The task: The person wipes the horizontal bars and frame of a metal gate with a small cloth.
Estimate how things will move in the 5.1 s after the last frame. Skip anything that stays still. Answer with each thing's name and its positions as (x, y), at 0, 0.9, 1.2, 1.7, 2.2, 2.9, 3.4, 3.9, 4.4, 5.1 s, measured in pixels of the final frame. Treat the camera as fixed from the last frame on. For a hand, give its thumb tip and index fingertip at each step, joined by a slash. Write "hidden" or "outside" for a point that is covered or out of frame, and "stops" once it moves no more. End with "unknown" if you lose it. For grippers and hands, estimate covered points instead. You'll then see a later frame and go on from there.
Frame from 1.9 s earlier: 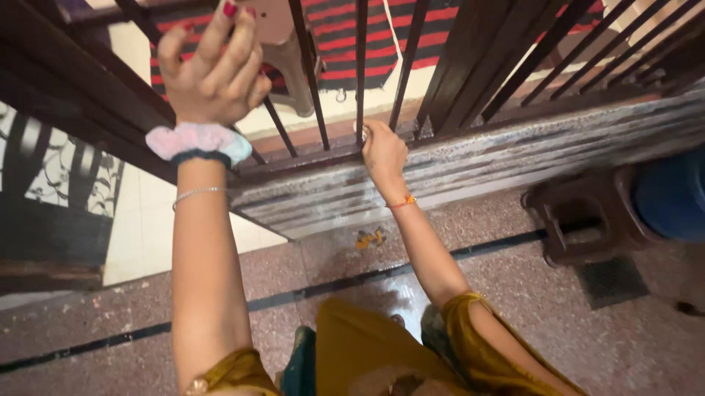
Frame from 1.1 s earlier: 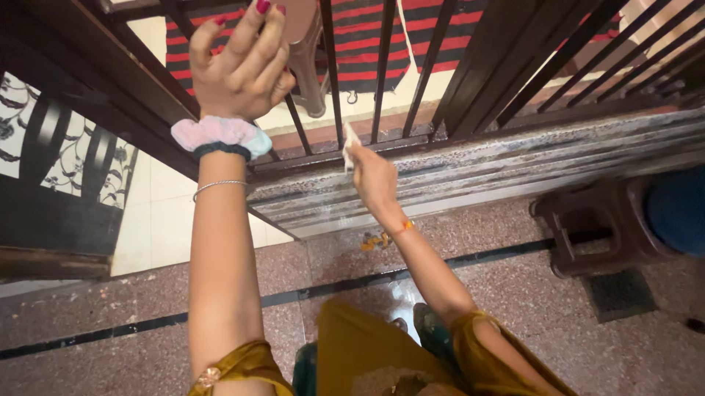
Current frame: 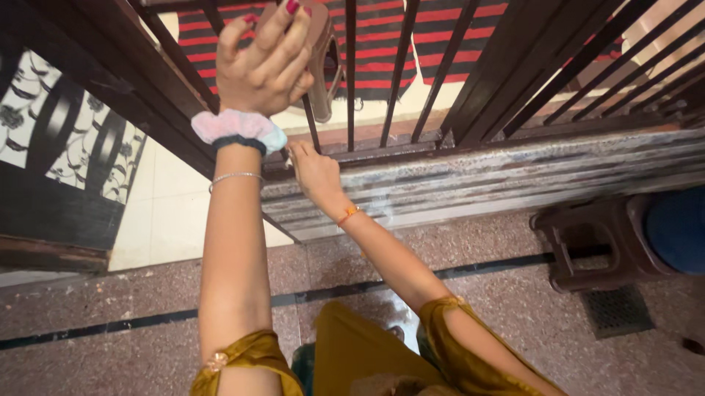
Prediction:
small white cloth: (289, 161) (312, 161) (399, 145) hidden hidden (408, 148) (366, 160) (314, 174) (457, 12) (453, 44)
right hand: (295, 156)/(291, 146) (321, 177)/(305, 165) (402, 148)/(398, 140) (371, 163)/(366, 149) (326, 169)/(318, 160) (414, 160)/(409, 145) (292, 177)/(291, 176) (328, 189)/(308, 182) (459, 16)/outside (442, 51)/(457, 28)

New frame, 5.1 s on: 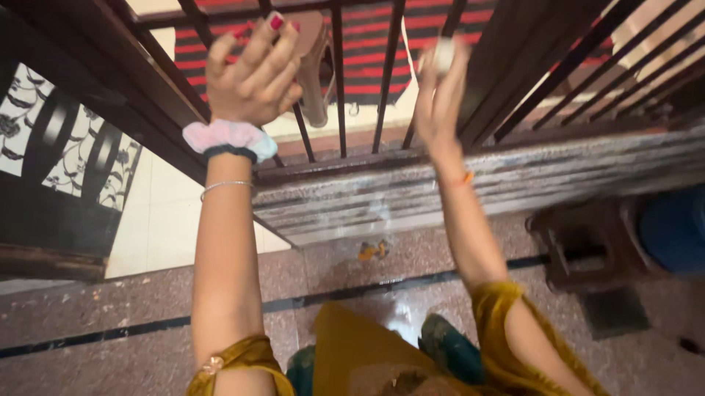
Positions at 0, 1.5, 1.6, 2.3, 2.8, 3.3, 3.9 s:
small white cloth: (443, 54) (478, 60) (470, 68) (486, 52) (445, 142) (395, 60) (389, 94)
right hand: (432, 61)/(446, 39) (466, 62)/(496, 44) (455, 71)/(495, 49) (471, 41)/(467, 48) (441, 138)/(442, 134) (384, 57)/(387, 55) (379, 97)/(385, 82)

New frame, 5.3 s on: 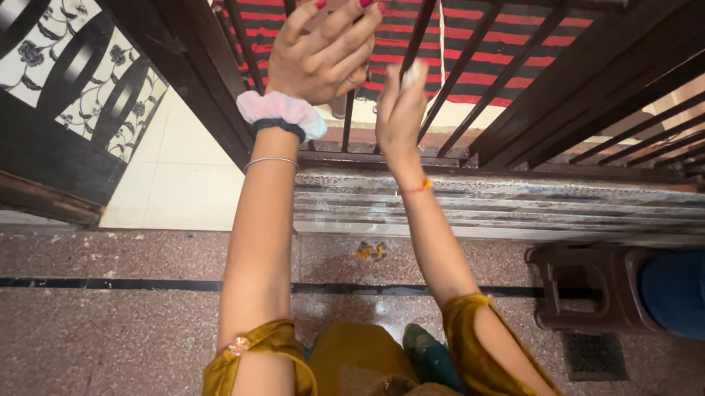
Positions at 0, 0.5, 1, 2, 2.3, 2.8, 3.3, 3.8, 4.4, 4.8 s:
small white cloth: (411, 75) (385, 122) (403, 77) (416, 35) (390, 107) (427, 27) (393, 134) (415, 71) (416, 131) (493, 32)
left hand: (352, 55)/(360, 34) (361, 61)/(360, 42) (363, 58)/(366, 37) (369, 60)/(367, 37) (367, 60)/(364, 35) (367, 62)/(371, 37) (373, 56)/(379, 32) (374, 58)/(375, 39) (384, 59)/(385, 40) (385, 55)/(381, 40)
right hand: (393, 68)/(394, 67) (398, 124)/(383, 103) (398, 74)/(394, 74) (414, 32)/(401, 42) (387, 104)/(387, 102) (415, 27)/(422, 13) (385, 126)/(387, 126) (404, 69)/(406, 65) (420, 136)/(417, 116) (486, 13)/(491, 9)

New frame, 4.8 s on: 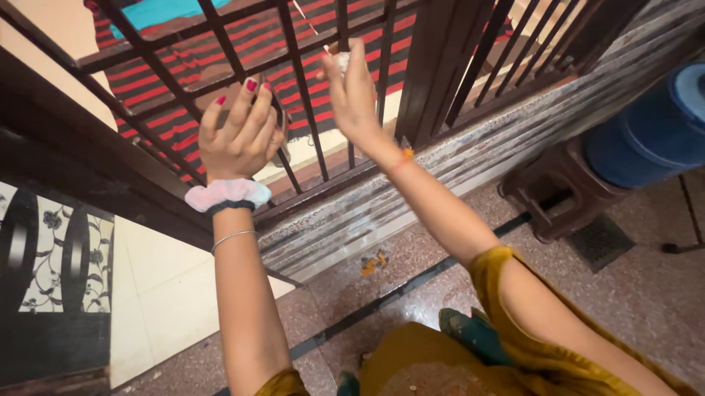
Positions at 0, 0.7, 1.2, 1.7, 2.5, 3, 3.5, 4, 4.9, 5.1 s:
small white cloth: (343, 62) (349, 115) (349, 134) (379, 143) (378, 133) (393, 42) (381, 134) (377, 134) (385, 60) (383, 59)
right hand: (329, 53)/(332, 47) (338, 113)/(339, 106) (341, 129)/(347, 126) (375, 136)/(368, 133) (368, 126)/(376, 123) (377, 39)/(378, 43) (371, 118)/(371, 115) (367, 121)/(368, 122) (367, 53)/(368, 56) (369, 47)/(361, 55)

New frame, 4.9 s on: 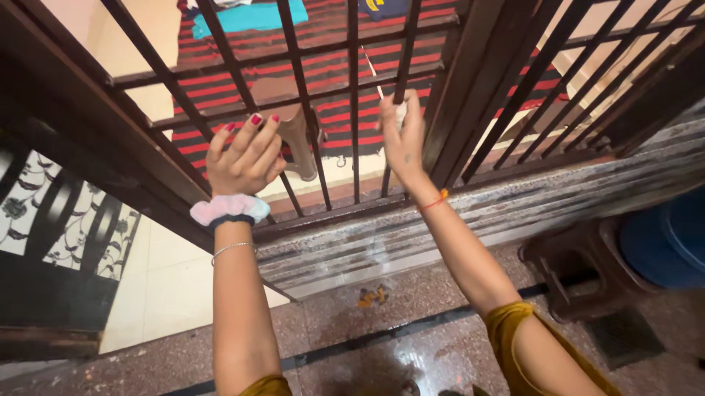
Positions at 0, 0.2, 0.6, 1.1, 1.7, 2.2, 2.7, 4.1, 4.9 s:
small white cloth: (400, 112) (398, 111) (393, 158) (398, 123) (391, 137) (402, 113) (400, 117) (394, 176) (395, 156)
left hand: (276, 145)/(272, 137) (273, 145)/(270, 138) (277, 142)/(271, 134) (276, 141)/(271, 134) (282, 138)/(276, 128) stops
right hand: (383, 103)/(385, 105) (385, 98)/(379, 103) (379, 142)/(377, 134) (385, 109)/(387, 114) (370, 132)/(388, 124) (375, 99)/(390, 119) (376, 101)/(389, 124) (374, 166)/(386, 173) (378, 146)/(391, 164)

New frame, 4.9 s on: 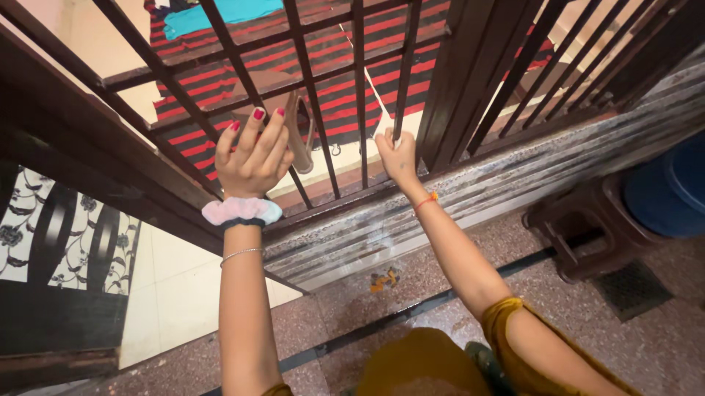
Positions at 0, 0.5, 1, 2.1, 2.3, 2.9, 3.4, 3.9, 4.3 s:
small white cloth: (395, 142) (413, 79) (397, 154) (385, 191) (320, 214) hidden hidden hidden hidden
left hand: (286, 139)/(280, 123) (286, 137)/(283, 122) (287, 139)/(283, 124) (279, 142)/(281, 126) (281, 143)/(282, 128) (283, 145)/(283, 126) (278, 148)/(281, 144) (286, 148)/(283, 131) (276, 145)/(282, 130)
right hand: (378, 133)/(391, 150) (387, 74)/(402, 93) (377, 144)/(389, 161) (394, 203)/(382, 189) (327, 222)/(316, 211) (378, 198)/(371, 188) (363, 218)/(354, 198) (345, 223)/(337, 212) (382, 205)/(376, 190)

